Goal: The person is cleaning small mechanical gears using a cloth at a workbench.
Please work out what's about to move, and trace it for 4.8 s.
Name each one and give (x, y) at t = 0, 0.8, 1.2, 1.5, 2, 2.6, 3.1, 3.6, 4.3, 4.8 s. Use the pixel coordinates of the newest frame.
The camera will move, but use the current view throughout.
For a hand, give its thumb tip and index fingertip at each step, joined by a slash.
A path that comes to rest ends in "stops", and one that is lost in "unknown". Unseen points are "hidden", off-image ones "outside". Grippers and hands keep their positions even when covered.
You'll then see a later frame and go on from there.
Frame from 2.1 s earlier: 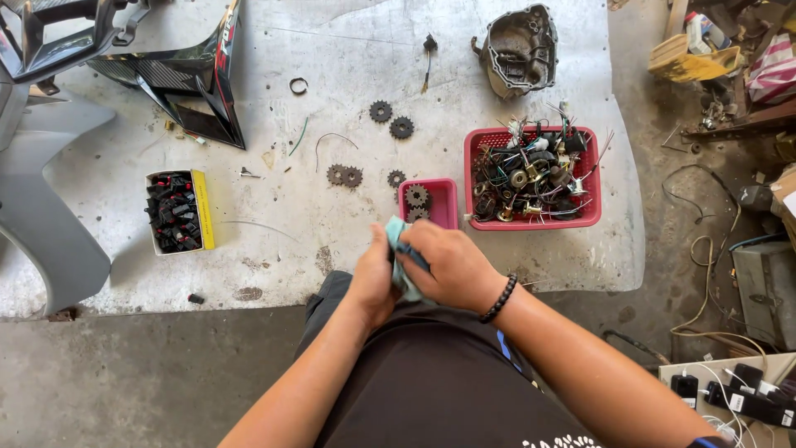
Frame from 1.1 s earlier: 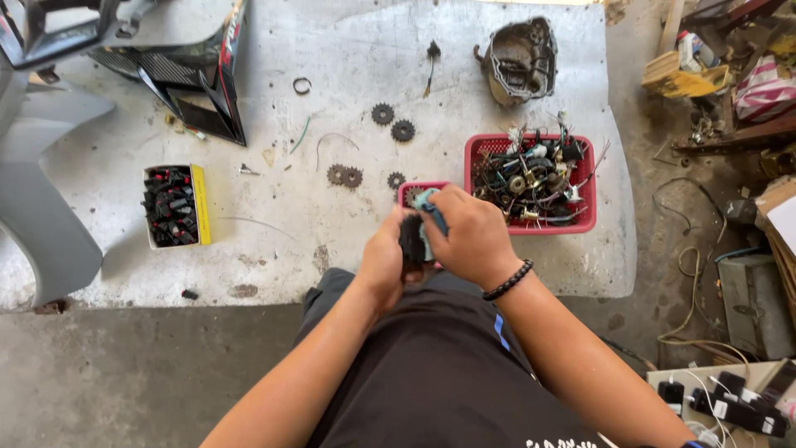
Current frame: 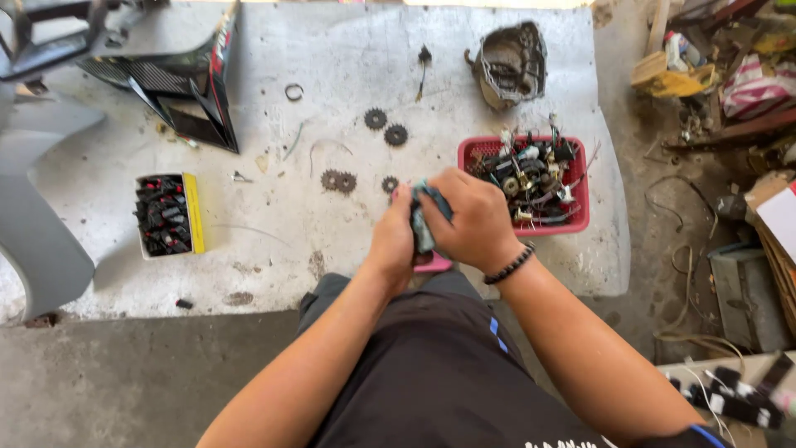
blue-green cleaning cloth: (425, 217) (455, 254) (424, 275) (420, 285) (423, 275) (407, 281) (371, 275) (352, 258) (329, 245) (356, 213)
small pink plastic tub: (430, 236) (430, 236) (430, 236) (430, 236) (411, 232) (401, 242) (353, 236) (339, 220) stops
black sprocket gear: (418, 239) (422, 238) (407, 257) (408, 270) (401, 268) (392, 285) (392, 285) hidden hidden hidden
brown sprocket gear: (402, 223) (402, 223) (402, 223) (402, 223) (402, 223) (402, 223) (402, 223) (336, 256) (342, 249) (349, 241)
left hand: (404, 186)/(427, 206) (409, 211)/(418, 216) (401, 251)/(401, 248) (404, 266)/(398, 262) (392, 267)/(387, 263) (379, 283)/(374, 275) (338, 273)/(337, 272) (331, 235)/(342, 243) (318, 216)/(353, 208) (323, 220)/(354, 210)
right hand: (417, 195)/(429, 195) (443, 234)/(443, 231) (418, 263)/(421, 261) (421, 275)/(425, 273) (427, 266)/(453, 258) (399, 269)/(421, 257) (361, 264)/(381, 250) (347, 242)/(356, 239) (327, 255)/(319, 244) (359, 222)/(358, 209)

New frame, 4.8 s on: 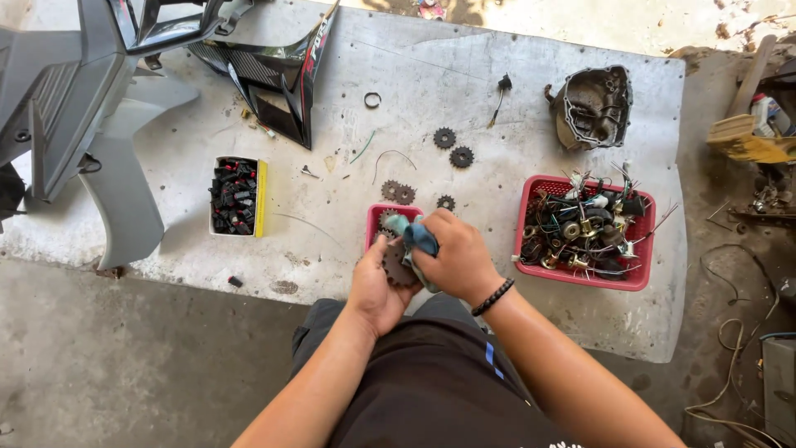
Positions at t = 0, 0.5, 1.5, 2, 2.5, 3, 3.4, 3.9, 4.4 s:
blue-green cleaning cloth: (414, 239) (380, 248) (342, 273) (387, 276) (383, 239) (389, 264) (388, 290) (395, 276) (446, 248)
brown sprocket gear: (398, 263) (364, 262) hidden hidden (377, 269) (367, 247) (377, 255) (381, 249) (382, 245)
left hand: (377, 237)/(409, 233) (349, 237)/(377, 235) (350, 239)/(379, 239) (378, 247)/(411, 239) (360, 236)/(393, 231) (359, 223)/(374, 242) (369, 266)/(369, 259) (375, 261)/(372, 253) (434, 251)/(431, 240)
right hand: (415, 248)/(416, 235) (382, 258)/(383, 243) (330, 288)/(332, 275) (383, 289)/(379, 280) (379, 247)/(383, 242) (381, 259)/(388, 262) (385, 278)/(395, 278) (394, 268)/(400, 273) (443, 253)/(457, 244)

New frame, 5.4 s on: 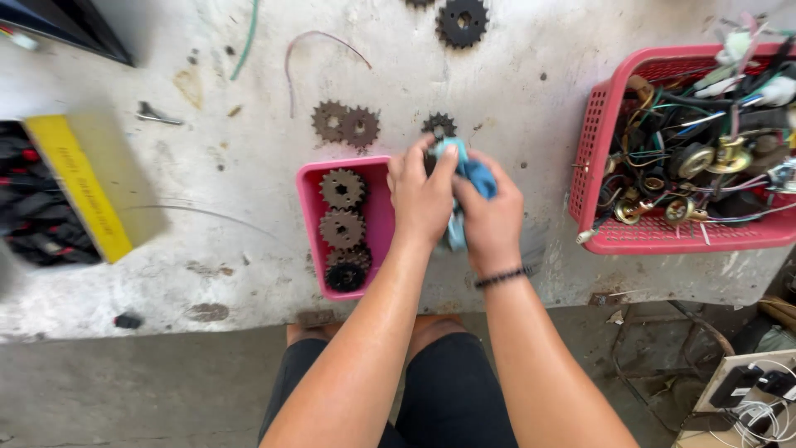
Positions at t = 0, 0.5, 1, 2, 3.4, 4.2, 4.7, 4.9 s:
blue-green cleaning cloth: (463, 184) (458, 403) outside outside outside outside outside outside
brown sprocket gear: (433, 159) outside hidden outside outside outside outside outside
left hand: (457, 149)/(437, 141) (369, 337)/(422, 323) outside outside outside/(425, 447) outside outside outside
right hand: (451, 177)/(465, 153) (484, 380)/(503, 351) unknown

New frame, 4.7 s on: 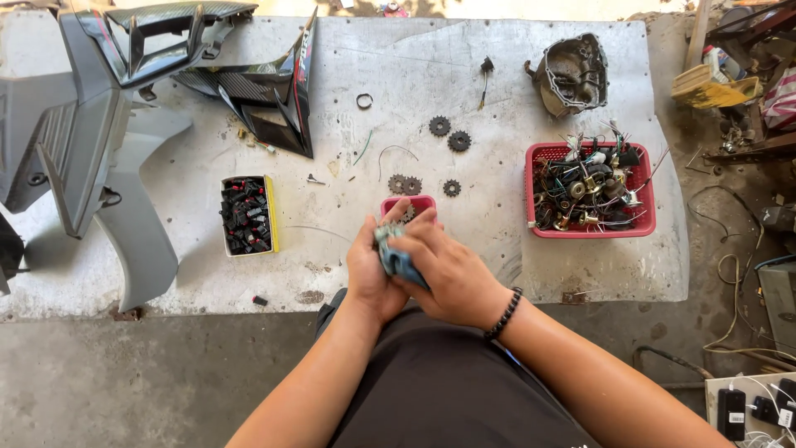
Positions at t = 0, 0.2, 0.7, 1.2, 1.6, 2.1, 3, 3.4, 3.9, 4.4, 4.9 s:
blue-green cleaning cloth: (397, 255) (417, 228) (433, 246) (427, 274) (440, 210) (427, 250) (426, 248) (418, 221) (427, 206) (453, 243) (434, 300)
brown sprocket gear: (413, 257) (410, 255) (408, 253) (402, 244) (403, 188) (413, 234) (404, 242) (404, 239) (404, 235) stops
brown sprocket gear: (412, 185) (412, 185) (412, 185) (412, 185) (412, 185) (412, 185) (412, 185) (407, 196) (398, 168) (410, 233) (413, 265)
left hand: (366, 215)/(405, 199) (389, 226)/(424, 219) (390, 224)/(419, 221) (374, 216)/(414, 209) (357, 153)/(405, 162) (401, 215)/(404, 224) (409, 236)/(404, 231) (407, 226)/(403, 220) (413, 182)/(409, 185) (414, 247)/(431, 235) (403, 250)/(435, 238)
right hand: (395, 273)/(388, 237) (411, 236)/(422, 224) (431, 244)/(436, 241) (419, 276)/(434, 272) (417, 204)/(428, 200) (417, 236)/(420, 233) (422, 240)/(427, 240) (416, 225)/(422, 217) (416, 200)/(420, 198) (446, 237)/(469, 217) (443, 307)/(449, 297)

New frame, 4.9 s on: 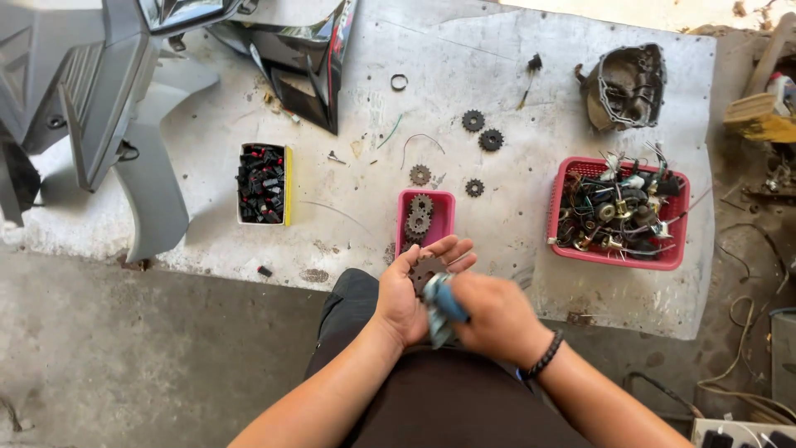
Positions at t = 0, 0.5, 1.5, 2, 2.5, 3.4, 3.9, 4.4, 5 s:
blue-green cleaning cloth: (442, 305) (432, 285) (424, 285) (420, 273) (446, 250) (422, 273) (463, 249) (453, 244) (461, 235)
brown sprocket gear: (427, 274) (425, 260) (418, 259) (409, 261) (424, 275) (413, 265) (431, 263) (427, 255) (443, 257)
left hand: (415, 245)/(452, 236) (415, 232)/(449, 218) (406, 231)/(438, 216) (400, 226)/(436, 213) (404, 235)/(438, 221) (408, 232)/(443, 220) (407, 204)/(441, 218) (402, 199)/(457, 199) (421, 215)/(456, 204)
right hand: (450, 313)/(459, 304) (436, 295)/(440, 282) (433, 301)/(429, 281) (425, 285)/(433, 265) (452, 258)/(454, 241) (433, 288)/(431, 271) (466, 263)/(485, 254) (450, 253)/(464, 235) (465, 251)/(463, 223)

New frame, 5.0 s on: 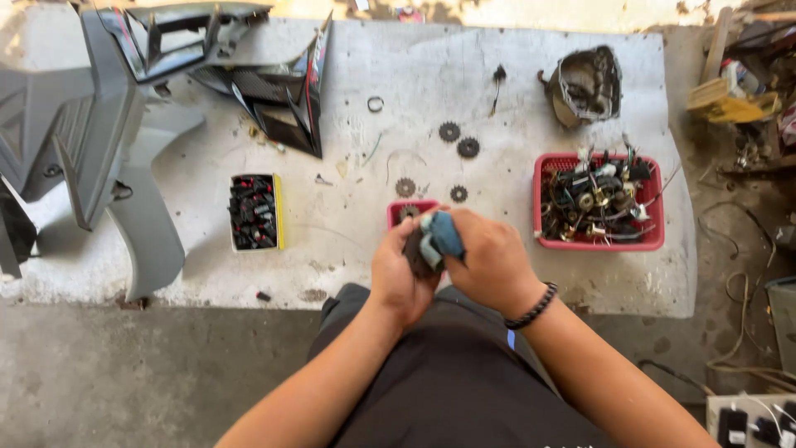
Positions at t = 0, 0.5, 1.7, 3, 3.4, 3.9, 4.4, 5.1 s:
blue-green cleaning cloth: (440, 236) (419, 258) (457, 219) (434, 253) (430, 241) (409, 231) (414, 230) (438, 277)
brown sprocket gear: (419, 253) hidden (428, 249) (424, 232) hidden hidden hidden (440, 210)
brown sprocket gear: (405, 187) (405, 187) (405, 187) (405, 187) (405, 187) (403, 196) (404, 193) (434, 238)
left hand: (403, 222)/(434, 209) (407, 217)/(436, 206) (415, 213)/(445, 197) (420, 236)/(427, 243) (418, 227)/(426, 230) (399, 205)/(397, 212) (401, 196)/(398, 205) (408, 240)/(446, 241)
right hand: (446, 251)/(441, 225) (429, 272)/(414, 251) (451, 222)/(461, 217) (425, 249)/(426, 250) (423, 240)/(428, 239) (406, 219)/(412, 220) (405, 214)/(411, 216) (447, 297)/(436, 285)

